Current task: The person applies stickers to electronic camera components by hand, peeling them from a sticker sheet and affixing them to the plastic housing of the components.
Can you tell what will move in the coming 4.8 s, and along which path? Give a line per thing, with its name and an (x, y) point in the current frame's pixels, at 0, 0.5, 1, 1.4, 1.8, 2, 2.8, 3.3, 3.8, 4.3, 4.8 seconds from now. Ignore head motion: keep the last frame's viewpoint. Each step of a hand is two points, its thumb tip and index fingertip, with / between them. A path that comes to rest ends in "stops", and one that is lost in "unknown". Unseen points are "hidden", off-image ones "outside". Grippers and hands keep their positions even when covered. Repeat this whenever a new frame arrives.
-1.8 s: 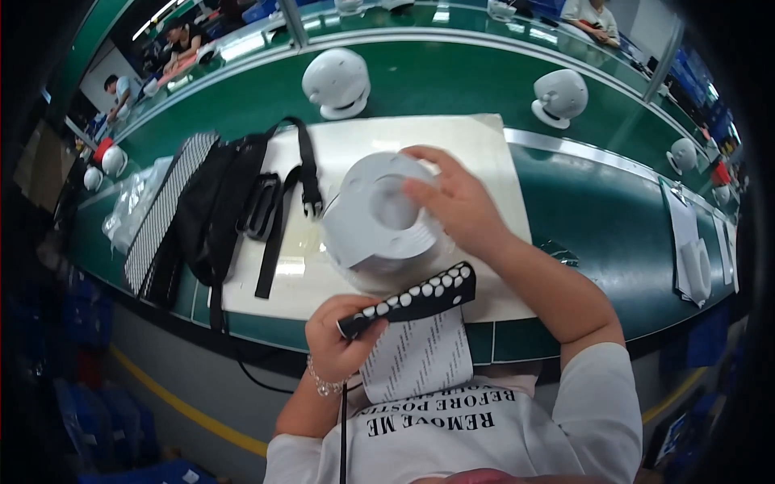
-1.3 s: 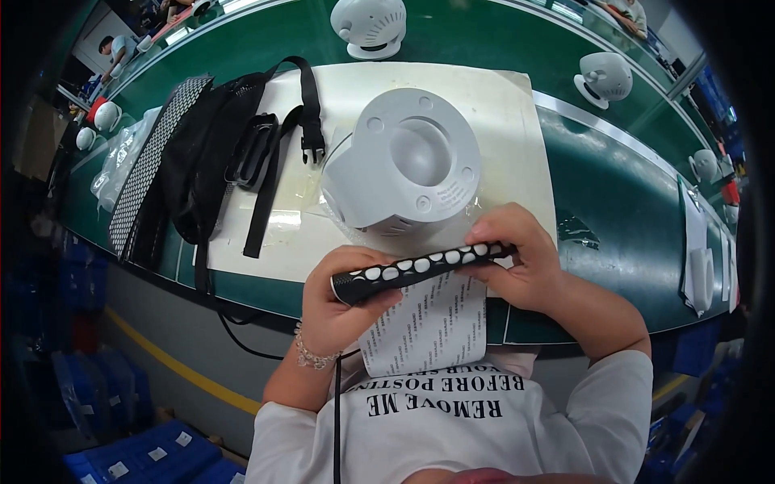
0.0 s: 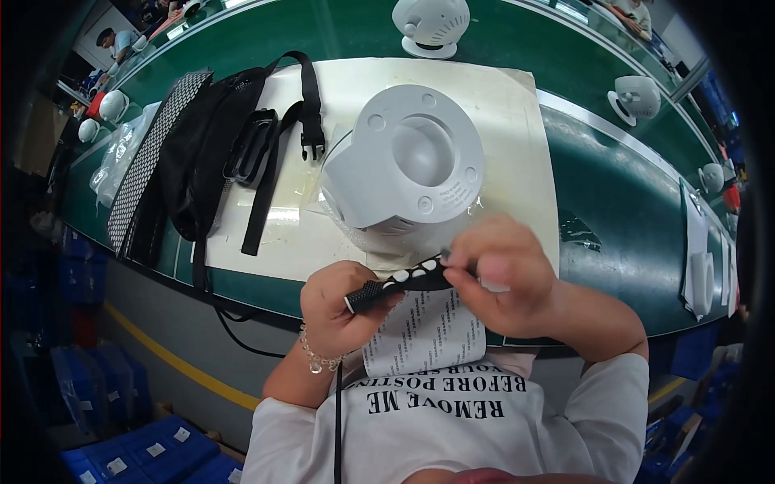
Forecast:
black dotted sticker sheet: (409, 280) (424, 264) (442, 253) (443, 258) (436, 262) (433, 266) (428, 257) (416, 263) (433, 252) stops
white camera housing: (403, 159) (403, 159) (398, 171) (398, 183) (380, 174) (370, 178) (388, 177) (391, 176) (397, 173) (402, 167) (407, 164)
left hand: (398, 293)/(370, 300) (398, 294)/(372, 297) (404, 274)/(391, 267) (403, 281)/(390, 271) (409, 278)/(398, 271) (407, 280)/(399, 271) (408, 275)/(400, 265) (400, 278)/(398, 263) (402, 270)/(394, 262) (405, 262)/(390, 261) (403, 264)/(392, 251)
right hand: (457, 267)/(469, 261) (466, 297)/(455, 310) (447, 112)/(455, 11) (460, 148)/(435, 62) (406, 155)/(407, 47) (414, 167)/(405, 70) (442, 248)/(437, 220) (419, 279)/(413, 259) (470, 234)/(475, 229) (469, 221)/(469, 213) (476, 203)/(472, 191)

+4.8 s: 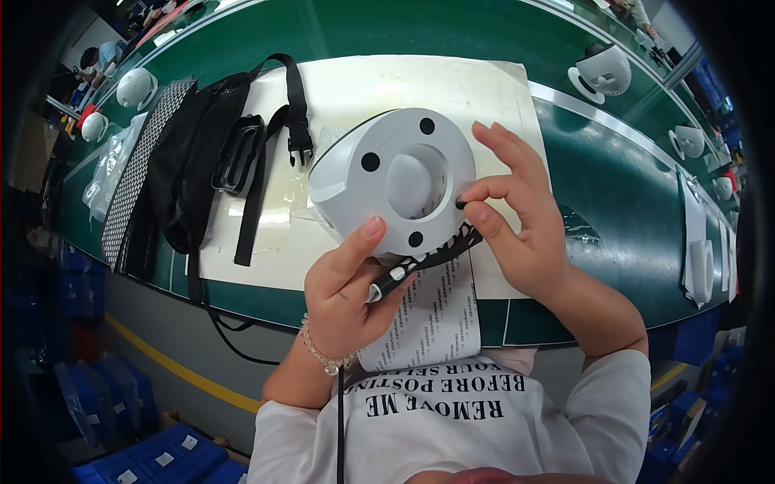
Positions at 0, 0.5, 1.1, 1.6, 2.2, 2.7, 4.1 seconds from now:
black dotted sticker sheet: (426, 258) (434, 252) (415, 272) (411, 278) (433, 269) (398, 269) (427, 253)
white camera housing: (392, 181) (406, 175) (567, 28) (583, 49) stops
white camera housing: (602, 73) (602, 73) (602, 73) (637, 85) (396, 161) (383, 164) (383, 164)
left hand: (399, 273)/(387, 261) (400, 272)/(385, 266) (371, 291)/(353, 282) (367, 295)/(352, 284) (404, 292)/(386, 287) (385, 281)/(367, 261) (392, 283)/(393, 267)
right hand: (471, 210)/(467, 197) (489, 160)/(471, 156) (525, 78)/(526, 72) (608, 108)/(618, 105) (453, 103)/(430, 69) (437, 292)/(435, 252) (423, 319)/(423, 328)

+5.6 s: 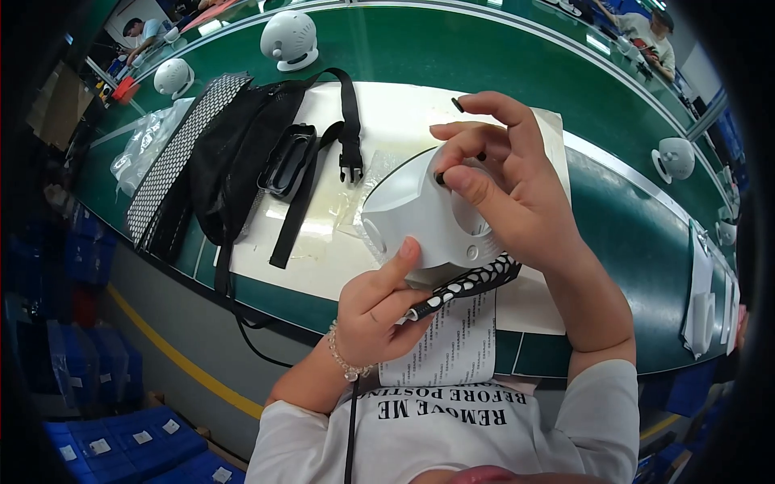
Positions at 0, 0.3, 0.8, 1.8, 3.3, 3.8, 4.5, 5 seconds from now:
black dotted sticker sheet: hidden (455, 287) (473, 282) (459, 283) (450, 292) (466, 279) (468, 287) (481, 295)
white camera housing: (434, 211) (406, 219) (431, 226) (440, 215) (446, 218) (453, 214) (477, 194) (621, 107)
right hand: (452, 178)/(459, 99) (474, 189)/(468, 141) (520, 242)/(524, 222) (477, 287)/(482, 263) (482, 297)/(482, 295) (524, 236)/(521, 224) (550, 184)/(529, 167) (603, 132)/(603, 124)

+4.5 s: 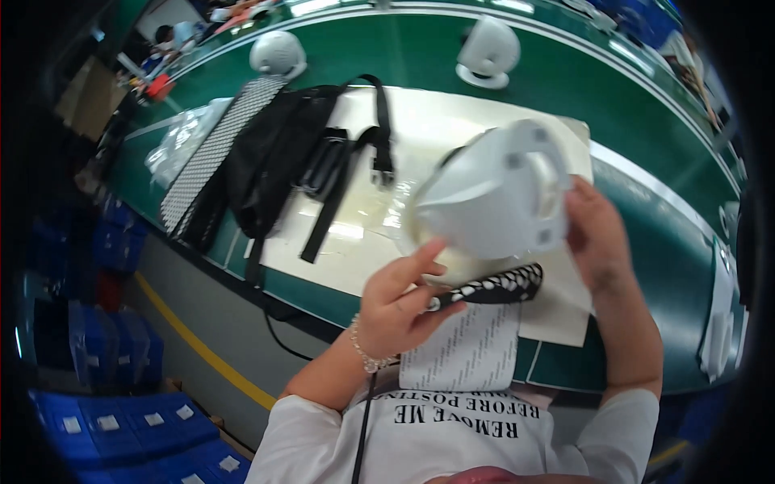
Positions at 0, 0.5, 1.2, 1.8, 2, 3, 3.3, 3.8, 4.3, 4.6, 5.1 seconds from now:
black dotted sticker sheet: (487, 289) (500, 297) (498, 304) (491, 311) (481, 304) (469, 287) (464, 288) (466, 291) (468, 293) (476, 298) (479, 298)
white camera housing: (494, 191) (642, 117) (667, 135) stops
white camera housing: (488, 51) (488, 51) (549, 50) (525, 194) (479, 215) (467, 201) stops
left hand: (455, 301)/(432, 294) (462, 317)/(456, 302) (461, 322)/(456, 300) (456, 329)/(456, 302) (447, 317)/(441, 293) (442, 298)/(415, 291) (435, 299)/(411, 293) (432, 302)/(408, 293) (437, 304)/(415, 295) (445, 309)/(433, 300) (450, 315)/(441, 303)
right hand: (569, 192)/(550, 175) (625, 144)/(626, 137) (517, 99)/(521, 84) (519, 147)/(501, 115) (516, 178)/(503, 148) (508, 293)/(515, 276) (528, 289)/(545, 271) (526, 299)/(538, 258) (557, 253)/(566, 210) (543, 288)/(557, 242) (500, 333)/(501, 321)

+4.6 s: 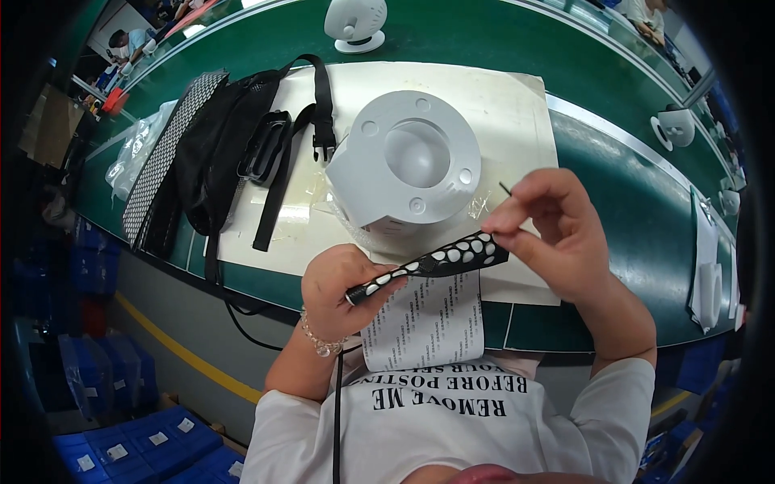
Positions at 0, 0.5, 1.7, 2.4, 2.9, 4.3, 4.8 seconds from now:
black dotted sticker sheet: (429, 264) (435, 264) (441, 264) (431, 267) (438, 259) (424, 270) (411, 283)
white camera housing: (404, 160) (404, 160) (397, 182) (391, 180) (402, 179) (409, 178) (410, 178)
left hand: (402, 280)/(385, 271) (407, 286)/(393, 274) (413, 282)/(393, 275) (415, 276)/(393, 273) (411, 274)/(398, 266) (404, 276)/(397, 272) (410, 291)/(398, 280)
right hand: (502, 246)/(511, 193) (457, 300)/(448, 286) (411, 161)/(393, 88) (415, 193)/(397, 145) (451, 229)/(454, 222) (452, 275)/(449, 265) (435, 304)/(430, 279)

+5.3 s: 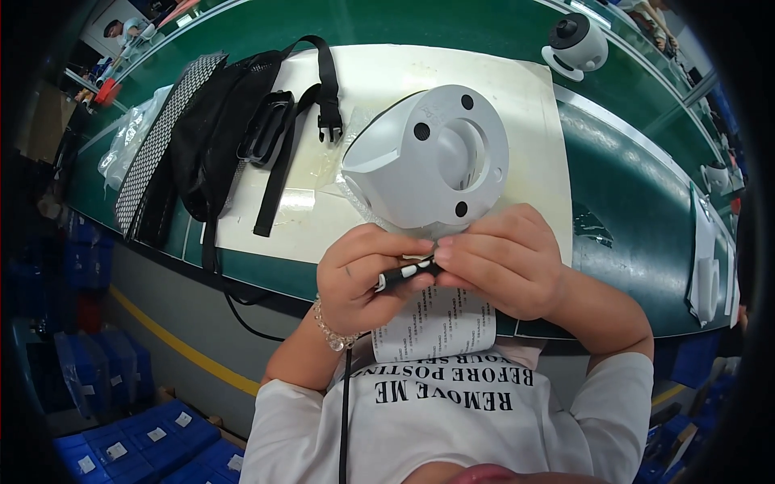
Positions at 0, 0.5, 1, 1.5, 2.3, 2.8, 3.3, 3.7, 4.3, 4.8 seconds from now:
black dotted sticker sheet: (421, 267) (430, 275) (459, 258) (453, 243) (462, 255) (440, 257) (443, 252) (465, 261) (448, 256) (445, 258)
white camera housing: (426, 159) (426, 159) (429, 156) (435, 154) (526, 35) (622, 59) stops
white camera housing: (575, 46) (575, 46) (575, 46) (575, 46) (575, 46) (575, 46) (678, 101) (621, 89) (411, 149) (411, 149)
left hand: (429, 279)/(409, 269) (435, 289)/(412, 277) (428, 276)/(416, 264) (421, 257)/(404, 251) (435, 276)/(424, 261) (402, 281)/(385, 263) (412, 279)/(382, 249) (435, 292)/(415, 256) (425, 284)/(395, 243) (423, 298)/(391, 269)
right hand: (448, 282)/(448, 256) (463, 279)/(461, 258) (516, 185)/(511, 169) (503, 199)/(482, 174) (556, 63)/(552, 55) (578, 96)/(592, 88) (636, 117)/(644, 114) (641, 102)/(622, 67) (491, 264)/(492, 208) (474, 269)/(476, 242)

